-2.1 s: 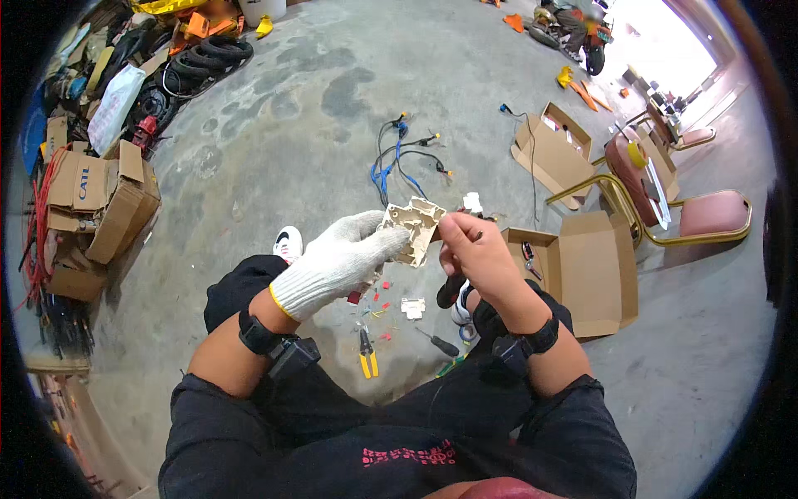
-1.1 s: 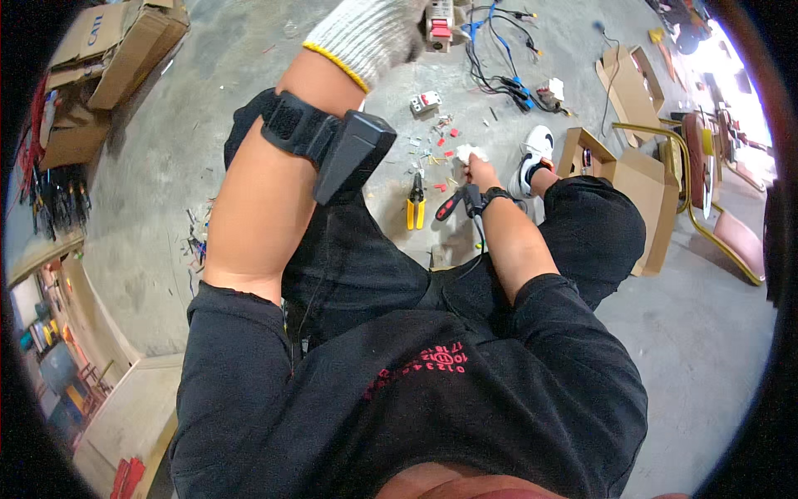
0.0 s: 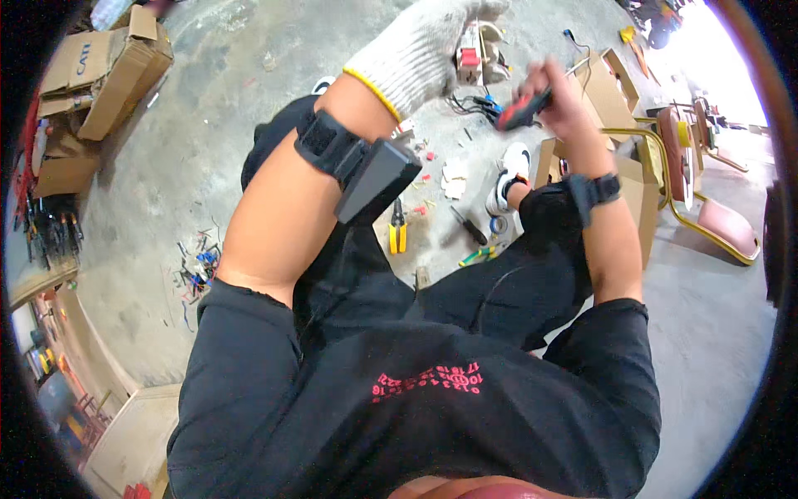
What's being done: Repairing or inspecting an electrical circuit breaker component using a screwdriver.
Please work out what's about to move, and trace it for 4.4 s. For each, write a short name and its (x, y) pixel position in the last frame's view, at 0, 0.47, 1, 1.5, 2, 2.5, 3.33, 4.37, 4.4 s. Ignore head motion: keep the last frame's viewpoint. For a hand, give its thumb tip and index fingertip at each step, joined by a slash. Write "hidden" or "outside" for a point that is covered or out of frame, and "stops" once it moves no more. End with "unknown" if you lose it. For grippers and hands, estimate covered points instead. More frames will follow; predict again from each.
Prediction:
red and black screwdriver: (529, 105) (578, 108) (578, 85) (591, 131) (589, 123) (579, 123) (571, 110) (558, 122) (553, 122)
circuit breaker with red switch: (476, 54) (503, 52) (543, 71) (540, 97) (524, 91) (503, 87) (526, 106) (497, 75) (497, 72)
left hand: outside/(502, 20) outside/(526, 12) (550, 11)/(566, 50) (545, 32)/(556, 73) (540, 26)/(549, 63) (508, 16)/(528, 54) (535, 91)/(541, 75) (513, 37)/(521, 53) (509, 31)/(521, 49)
right hand: (554, 55)/(541, 74) (555, 63)/(545, 66) (557, 68)/(547, 73) (575, 99)/(555, 80) (579, 80)/(563, 89) (560, 87)/(541, 88) (539, 95)/(532, 88) (536, 83)/(524, 96) (534, 82)/(522, 94)

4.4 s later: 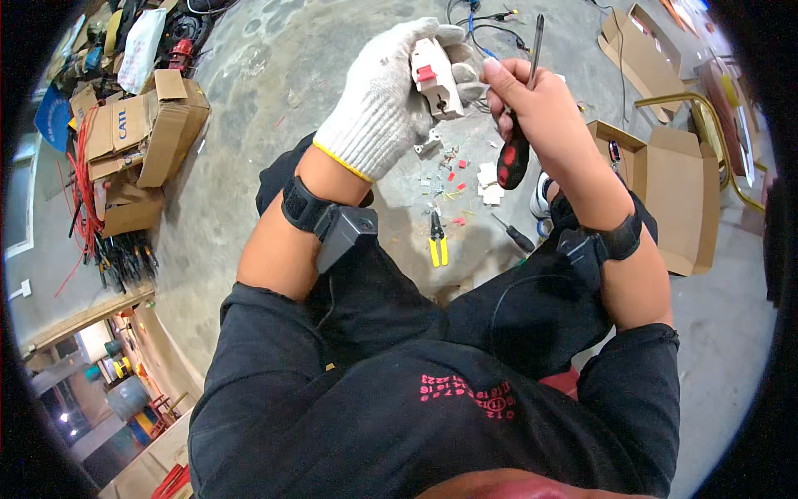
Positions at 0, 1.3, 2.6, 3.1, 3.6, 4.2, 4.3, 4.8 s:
red and black screwdriver: (524, 115) (505, 171) (546, 113) (553, 159) (562, 205) (575, 172) (577, 173) (589, 147)
circuit breaker with red switch: (436, 79) (413, 52) (476, 79) (476, 100) (482, 131) (492, 158) (494, 152) (459, 128)
white breaker casing half: hidden hidden hidden hidden hidden (518, 155) (526, 148) (521, 121)
left hand: (429, 28)/(458, 40) outside/(414, 10) (388, 0)/(461, 17) (515, 129)/(493, 53) (518, 160)/(510, 107) (511, 127)/(520, 126) (504, 120)/(516, 118) (438, 67)/(497, 77)
right hand: (480, 74)/(479, 91) (476, 130)/(477, 138) (476, 123)/(494, 39) (468, 164)/(479, 85) (485, 189)/(491, 117) (501, 195)/(499, 108) (504, 188)/(502, 103) (534, 161)/(524, 59)

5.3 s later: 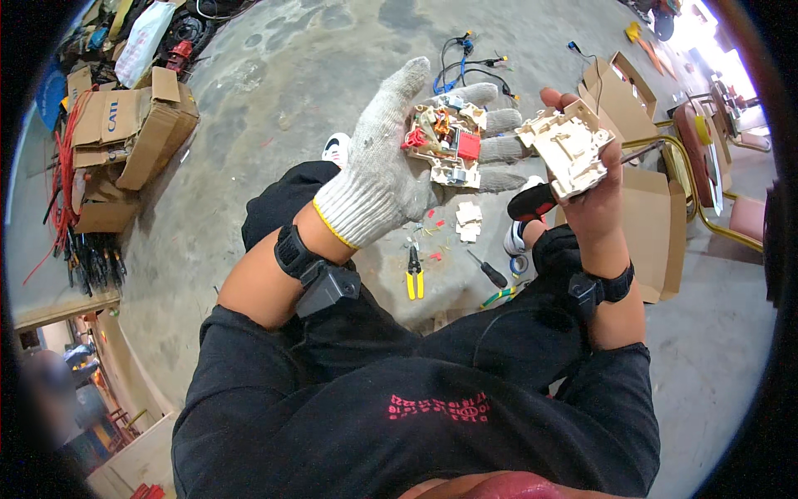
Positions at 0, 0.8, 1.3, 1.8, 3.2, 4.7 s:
red and black screwdriver: (549, 195) (502, 171) (490, 191) (496, 205) (478, 183) (484, 255)
circuit breaker with red switch: (446, 141) (396, 91) (408, 96) (400, 95) (403, 103) (401, 94)
white breaker casing half: (567, 148) (480, 188) (473, 195) (476, 202) (455, 194) (479, 221)
left hand: (422, 64)/(494, 93) (364, 35)/(395, 55) (380, 34)/(414, 52) (365, 44)/(403, 49) (376, 38)/(398, 66) (376, 35)/(400, 54)
right hand: (623, 136)/(558, 92) (467, 176)/(466, 167) (453, 193)/(458, 173) (456, 205)/(459, 175) (442, 188)/(445, 182) (490, 217)/(483, 232)

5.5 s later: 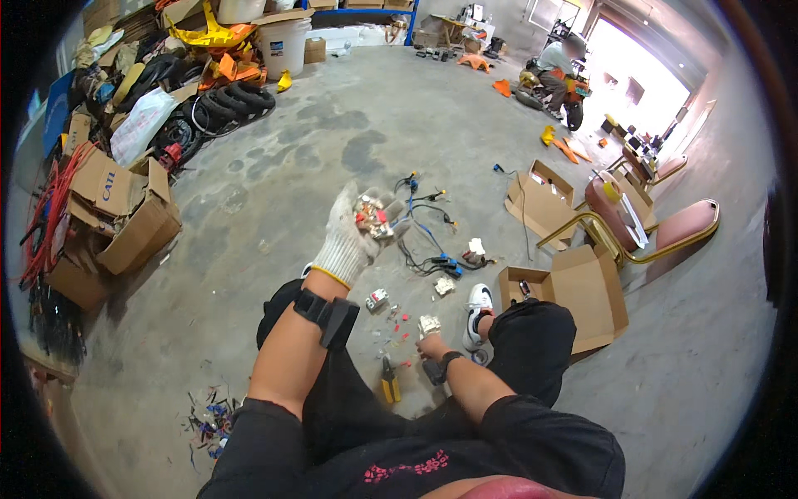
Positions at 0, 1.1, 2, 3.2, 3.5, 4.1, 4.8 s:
red and black screwdriver: (431, 368) hidden hidden (462, 208) stops
circuit breaker with red switch: (372, 217) (369, 205) (406, 200) (419, 193) (418, 193) (425, 198) (426, 200)
left hand: (353, 183)/(381, 190) (352, 175)/(372, 176) (390, 180)/(403, 175) (399, 168)/(414, 158) (399, 169)/(415, 158) (410, 173)/(427, 163) (411, 176)/(426, 166)
right hand: (418, 337)/(421, 339) (385, 211)/(384, 196) (418, 202)/(418, 190) (435, 193)/(437, 183) (434, 199)/(434, 190) (437, 196)/(438, 200) (436, 199)/(438, 203)

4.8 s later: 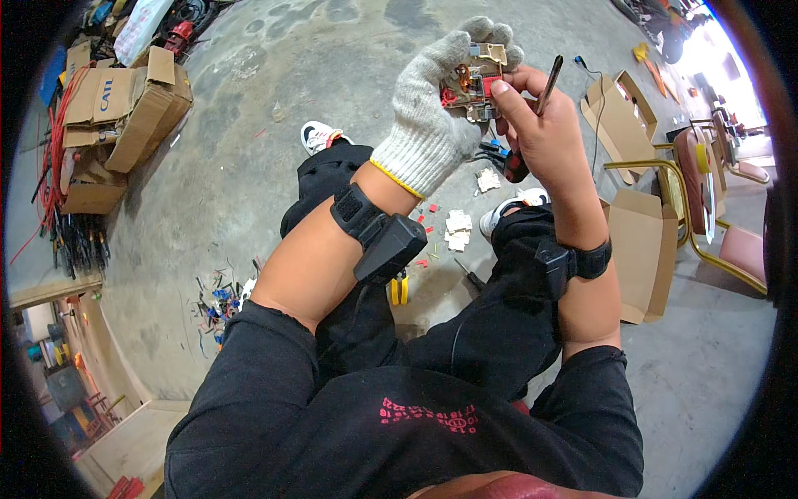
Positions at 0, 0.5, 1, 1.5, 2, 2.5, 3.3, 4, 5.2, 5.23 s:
left hand: (453, 39)/(483, 29) (447, 37)/(476, 31) (444, 38)/(479, 28) (443, 35)/(483, 32) (437, 35)/(480, 34) (444, 42)/(480, 37) (447, 41)/(480, 38) (453, 44)/(497, 54) stops
right hand: (494, 84)/(496, 91) (490, 80)/(487, 93) (486, 75)/(488, 94) (489, 76)/(492, 100) (490, 81)/(494, 102) (493, 81)/(493, 108) (499, 75)/(502, 91) (482, 97)/(485, 77) (487, 96)/(493, 83) (486, 96)/(493, 83)

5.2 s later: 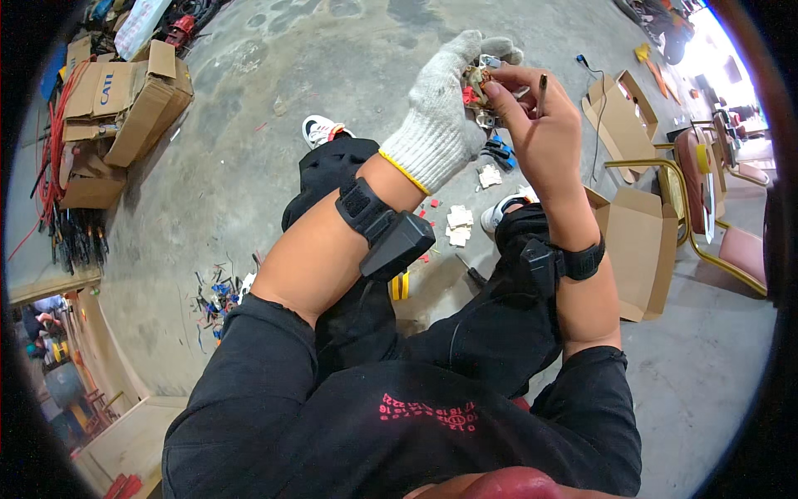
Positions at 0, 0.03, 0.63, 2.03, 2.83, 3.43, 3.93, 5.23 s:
red and black screwdriver: (540, 100) (538, 100) (540, 97) (545, 113) (550, 120) (549, 120) (545, 110) (383, 171)
circuit breaker with red switch: (483, 90) (482, 90) (485, 82) (493, 83) (499, 85) (497, 91) (473, 91) (365, 181)
left hand: (462, 39)/(504, 47) (461, 40)/(504, 47) (442, 32)/(506, 49) (463, 41)/(488, 57) (467, 41)/(490, 50) (471, 45)/(491, 57) (470, 41)/(476, 55) (375, 177)/(370, 168)
right hand: (494, 89)/(500, 76) (493, 88)/(499, 76) (483, 95)/(498, 72) (484, 105)/(504, 79) (493, 99)/(505, 73) (493, 104)/(504, 83) (478, 106)/(490, 96) (363, 189)/(374, 199)

